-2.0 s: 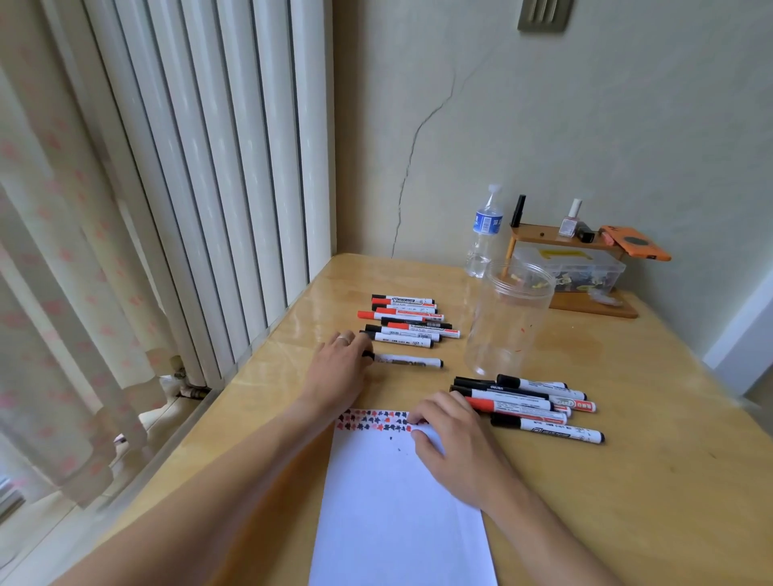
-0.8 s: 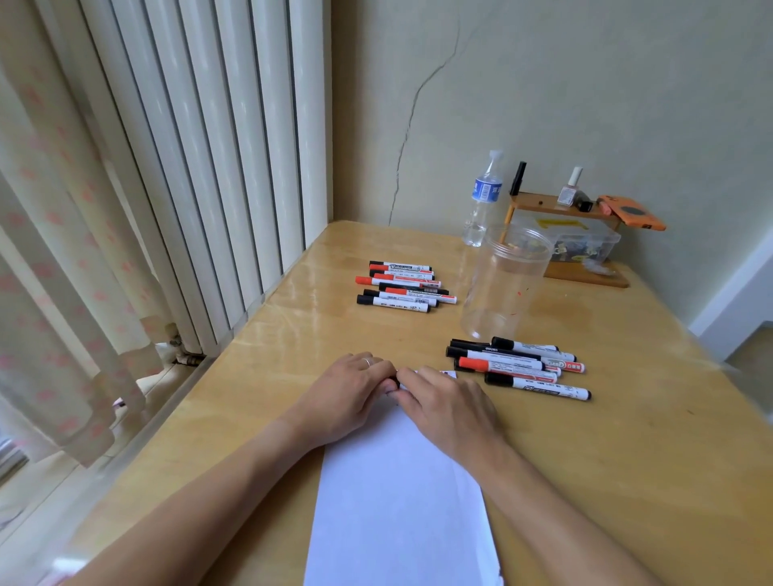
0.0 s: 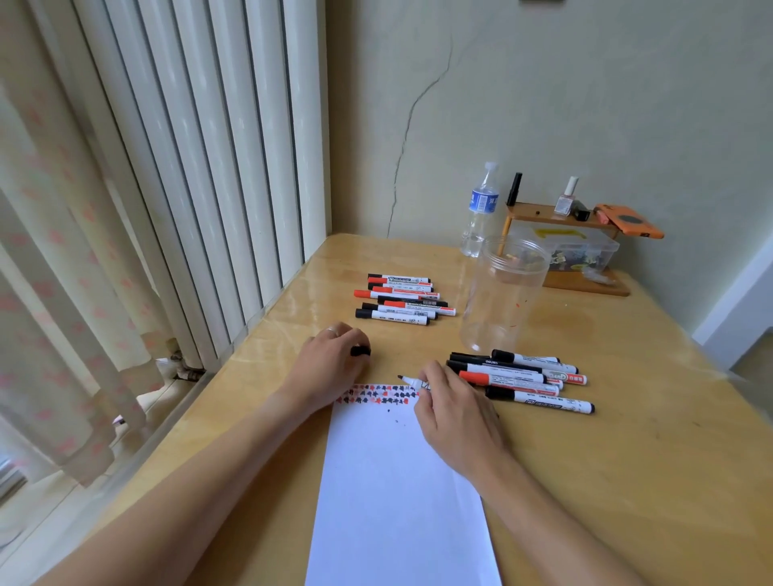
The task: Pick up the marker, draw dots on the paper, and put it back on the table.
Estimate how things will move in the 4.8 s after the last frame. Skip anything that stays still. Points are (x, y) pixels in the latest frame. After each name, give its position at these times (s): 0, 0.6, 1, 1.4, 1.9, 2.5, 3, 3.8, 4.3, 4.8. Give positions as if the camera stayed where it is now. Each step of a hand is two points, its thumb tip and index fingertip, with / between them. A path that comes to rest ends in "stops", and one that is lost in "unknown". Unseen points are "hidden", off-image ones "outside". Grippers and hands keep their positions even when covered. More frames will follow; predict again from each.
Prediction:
white marker with black ends: (423, 385) (422, 366) (449, 386) (435, 395) (452, 388) (466, 381) stops
black marker cap: (360, 350) (368, 356) (368, 356) (372, 357) (383, 358) stops
left hand: (366, 356)/(368, 349) (367, 377)/(359, 335) (371, 377)/(368, 337) (365, 356)/(372, 342) (364, 370)/(358, 338) (361, 382)/(367, 350) (365, 385)/(366, 351) (361, 384)/(367, 351) (363, 383)/(367, 350) (366, 367)/(366, 340)
right hand: (427, 390)/(428, 389) (433, 383)/(410, 371) (432, 383)/(428, 364) (418, 392)/(417, 377) (426, 384)/(425, 375) (425, 383)/(433, 388) (422, 391)/(439, 397) (423, 391)/(435, 399) (423, 390)/(435, 398) (425, 384)/(434, 392)

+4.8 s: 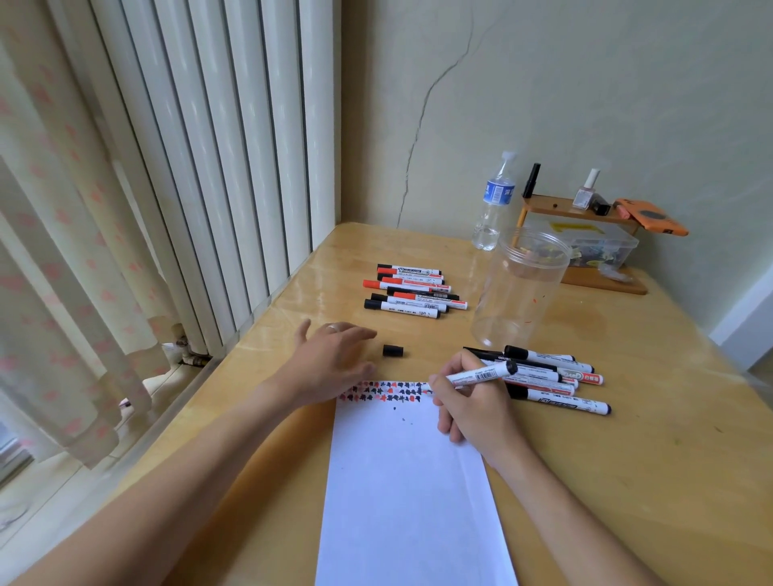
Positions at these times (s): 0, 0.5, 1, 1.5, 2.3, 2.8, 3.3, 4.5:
white marker with black ends: (475, 376) (459, 377) (442, 379) (425, 373) (432, 387) (460, 356) (499, 350) (516, 354)
black marker cap: (393, 350) (384, 359) (389, 371) (378, 356) (388, 373) (420, 346) (474, 344) (473, 343)
left hand: (375, 359)/(375, 331) (379, 361)/(391, 355) (386, 374)/(399, 366) (370, 361)/(387, 353) (380, 371)/(394, 368) (388, 360)/(395, 331) (388, 368)/(393, 345) (370, 310)/(377, 297)
right hand: (435, 378)/(445, 387) (442, 370)/(428, 369) (422, 385)/(421, 376) (433, 379)/(437, 377) (425, 388)/(436, 395) (464, 360)/(466, 357) (498, 362)/(496, 347) (440, 373)/(437, 378)

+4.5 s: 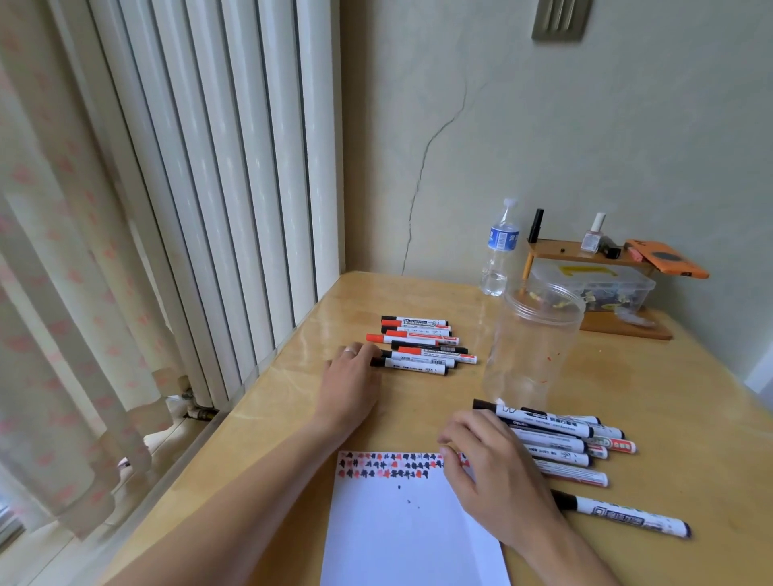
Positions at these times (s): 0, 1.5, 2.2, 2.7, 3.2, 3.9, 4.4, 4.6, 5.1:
white marker with black ends: (408, 365) (422, 476) (424, 485) (434, 478) (435, 440) (480, 453) stops
black marker cap: (377, 361) (403, 469) (399, 481) (376, 435) (355, 408) (357, 417) stops
left hand: (372, 369)/(379, 354) (405, 465)/(396, 471) (390, 460)/(385, 476) (373, 435)/(371, 434) (358, 407)/(365, 398) (369, 441)/(348, 389) (369, 443)/(353, 392) stops
right hand: (449, 445)/(446, 451) (419, 469)/(424, 465) (405, 472)/(431, 479) (415, 473)/(446, 480) (440, 458)/(427, 424) (445, 447)/(454, 446) (448, 458)/(459, 470) (447, 460)/(456, 472) (444, 461)/(453, 474)

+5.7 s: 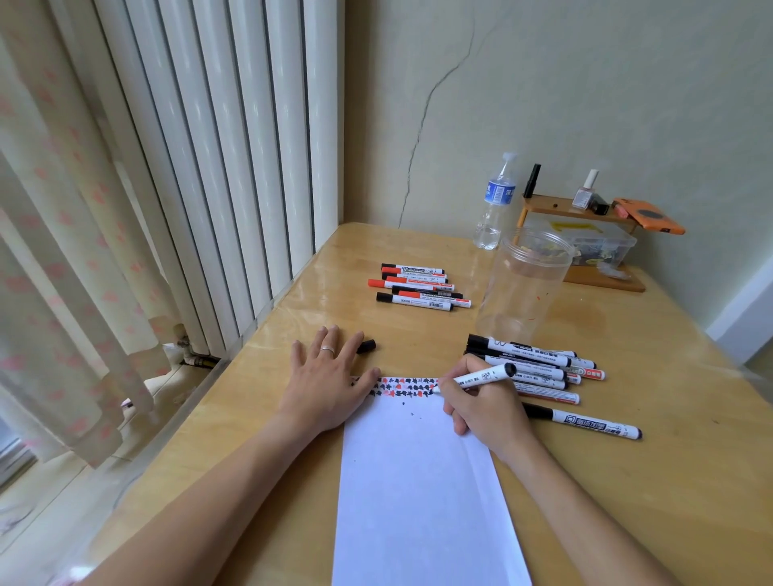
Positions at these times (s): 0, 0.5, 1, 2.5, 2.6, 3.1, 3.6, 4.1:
white marker with black ends: (477, 378) (478, 379) (473, 387) (434, 391) (434, 391) (435, 399) (432, 391) (508, 367)
black marker cap: (366, 347) (368, 349) (376, 359) (396, 390) (397, 390) (399, 396) (396, 385) (473, 360)
left hand: (377, 365)/(361, 329) (370, 355)/(367, 332) (367, 362)/(379, 351) (397, 393)/(406, 380) (398, 390)/(407, 378) (394, 397)/(408, 378) (397, 387)/(408, 367) (380, 358)/(382, 350)
right hand: (443, 381)/(451, 391) (443, 383)/(452, 393) (435, 381)/(446, 375) (431, 400)/(432, 388) (430, 398)/(432, 387) (427, 397)/(430, 396) (441, 387)/(434, 395) (518, 376)/(510, 365)

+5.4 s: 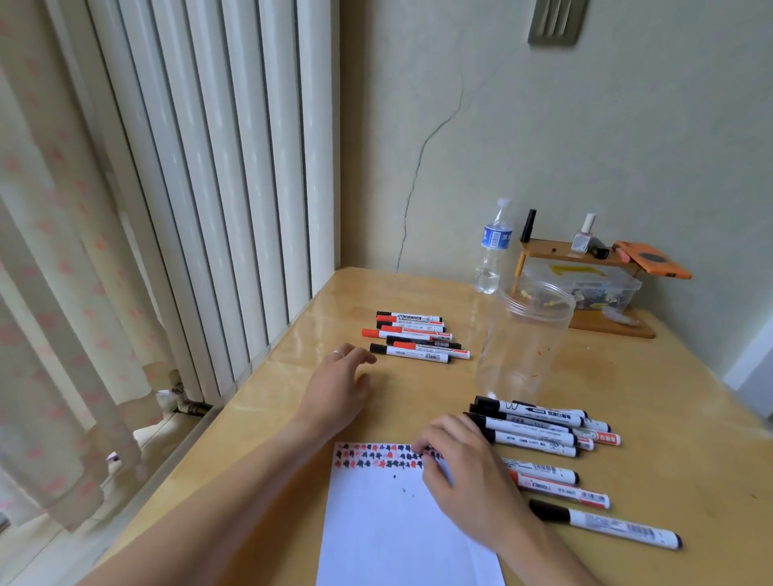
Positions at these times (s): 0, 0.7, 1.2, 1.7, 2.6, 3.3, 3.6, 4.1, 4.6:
white marker with black ends: (409, 353) (399, 354) (416, 454) (417, 479) (415, 482) (439, 425) (449, 404) (483, 466) (475, 455)
black marker cap: (378, 349) (361, 355) (385, 454) (387, 478) (384, 481) (357, 409) (347, 414) stops
left hand: (364, 373)/(375, 358) (360, 357)/(361, 351) (381, 449)/(384, 444) (396, 476)/(389, 474) (387, 457)/(379, 465) (364, 406)/(368, 398) (357, 409)/(338, 362) (362, 439)/(326, 383) (358, 467)/(358, 418)
right hand: (427, 452)/(418, 456) (429, 449)/(419, 452) (416, 463)/(415, 442) (406, 474)/(409, 472) (392, 473)/(411, 477) (449, 462)/(423, 410) (464, 432)/(434, 418) (437, 437)/(434, 450) (439, 444)/(436, 432)

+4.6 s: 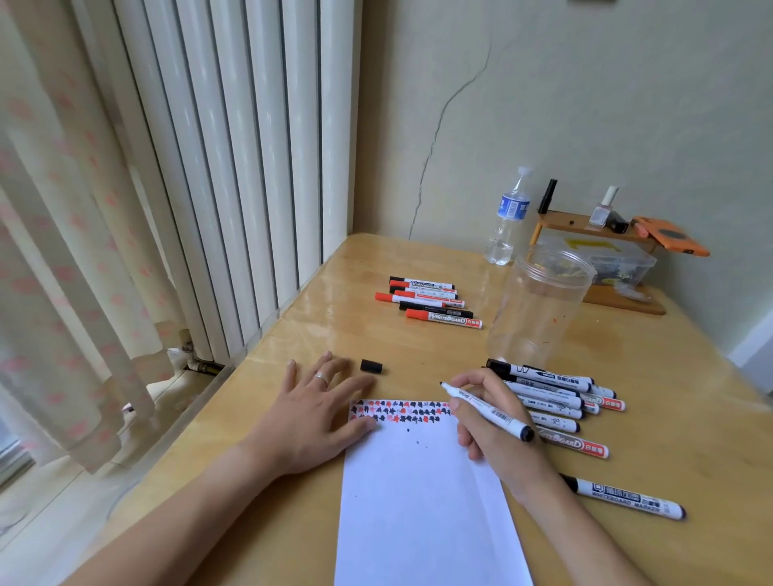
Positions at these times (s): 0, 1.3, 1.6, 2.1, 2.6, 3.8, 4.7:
white marker with black ends: (487, 411) (498, 404) (501, 403) (498, 403) (504, 403) (467, 410) (444, 410)
black marker cap: (371, 366) (371, 366) (371, 366) (371, 366) (380, 355) (420, 395) (406, 398)
left hand: (374, 417)/(374, 374) (376, 430)/(384, 381) (376, 429)/(384, 382) (377, 429)/(385, 381) (364, 355)/(370, 324) (412, 400)/(424, 389) (410, 398)/(420, 399)
right hand: (452, 399)/(451, 388) (452, 407)/(457, 416) (455, 407)/(460, 415) (454, 405)/(458, 415) (457, 403)/(462, 412) (454, 404)/(456, 389) (439, 419)/(449, 415)

